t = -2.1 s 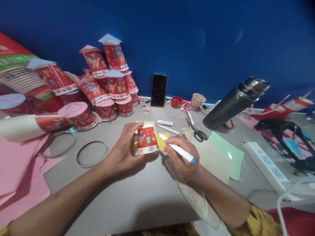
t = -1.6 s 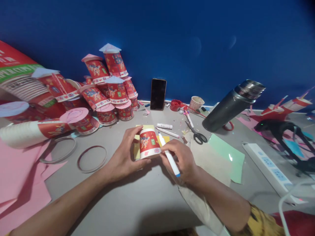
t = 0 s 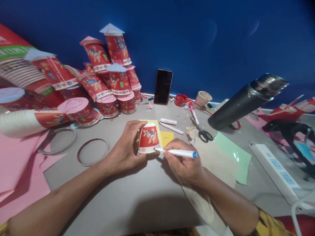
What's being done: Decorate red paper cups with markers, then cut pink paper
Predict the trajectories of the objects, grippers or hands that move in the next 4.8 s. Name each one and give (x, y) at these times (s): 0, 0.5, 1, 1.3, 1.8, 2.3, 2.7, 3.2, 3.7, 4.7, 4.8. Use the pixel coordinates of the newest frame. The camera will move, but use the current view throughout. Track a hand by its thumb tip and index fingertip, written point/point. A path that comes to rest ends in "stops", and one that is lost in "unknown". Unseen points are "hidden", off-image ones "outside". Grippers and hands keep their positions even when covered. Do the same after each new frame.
left hand: (147, 149)/(149, 124) (146, 149)/(149, 125) (149, 150)/(151, 125) (147, 149)/(151, 125) (146, 150)/(151, 125) (146, 150)/(152, 126) (146, 149)/(149, 125) (150, 150)/(147, 125) (152, 148)/(147, 125) (154, 149)/(148, 125) (155, 149)/(148, 125)
right hand: (165, 151)/(163, 152) (166, 150)/(164, 152) (167, 151)/(166, 152) (166, 152)/(165, 153) (166, 151)/(164, 153) (167, 150)/(165, 152) (168, 149)/(167, 150) (168, 148)/(167, 149) (170, 147)/(168, 149) (169, 149)/(167, 151) (168, 149)/(167, 151)

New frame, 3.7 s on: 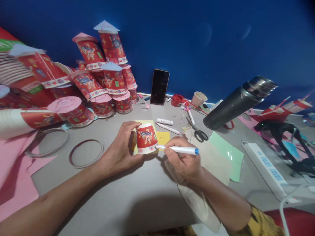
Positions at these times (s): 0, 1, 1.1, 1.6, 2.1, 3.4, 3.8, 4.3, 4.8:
white marker with blue end: (178, 149) (177, 150) (175, 150) (176, 150) (175, 150) (173, 151) (180, 146) (178, 148) (162, 160)
right hand: (166, 148)/(164, 150) (165, 150)/(163, 151) (164, 150)/(163, 151) (165, 150)/(164, 152) (164, 151)/(162, 154) (163, 152)/(161, 155) (169, 146)/(168, 150) (168, 147)/(166, 149) (155, 158)/(147, 154)

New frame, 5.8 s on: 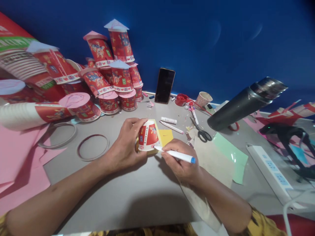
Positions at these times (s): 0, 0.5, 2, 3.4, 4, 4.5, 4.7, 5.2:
left hand: (149, 147)/(150, 122) (151, 147)/(150, 121) (150, 147)/(150, 121) (155, 148)/(150, 122) stops

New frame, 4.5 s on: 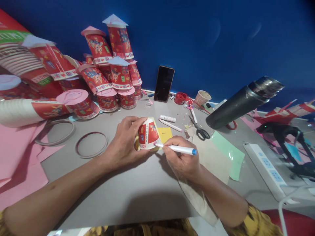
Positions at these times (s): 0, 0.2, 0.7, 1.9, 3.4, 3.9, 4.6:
white marker with blue end: (176, 149) (175, 150) (175, 149) (182, 145) (182, 147) (179, 149) (176, 149)
left hand: (154, 147)/(148, 120) (154, 146)/(149, 120) (154, 147)/(149, 120) (149, 142)/(148, 118) (144, 143)/(146, 119) (145, 144)/(149, 120) (147, 145)/(149, 121)
right hand: (165, 145)/(164, 149) (164, 147)/(162, 150) (163, 147)/(162, 150) (170, 142)/(168, 143) (171, 144)/(167, 144) (166, 147)/(166, 149) (164, 147)/(162, 151)

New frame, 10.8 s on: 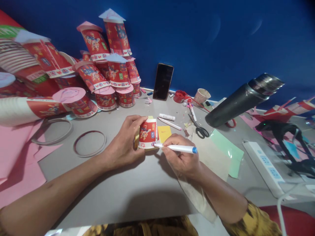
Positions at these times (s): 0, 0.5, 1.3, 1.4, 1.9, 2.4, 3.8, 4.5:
right hand: (163, 147)/(162, 148) (164, 146)/(163, 149) (165, 145)/(163, 149) (167, 144)/(166, 148) (165, 145)/(163, 147) (168, 142)/(164, 141) (165, 145)/(164, 145) (162, 146)/(162, 148)

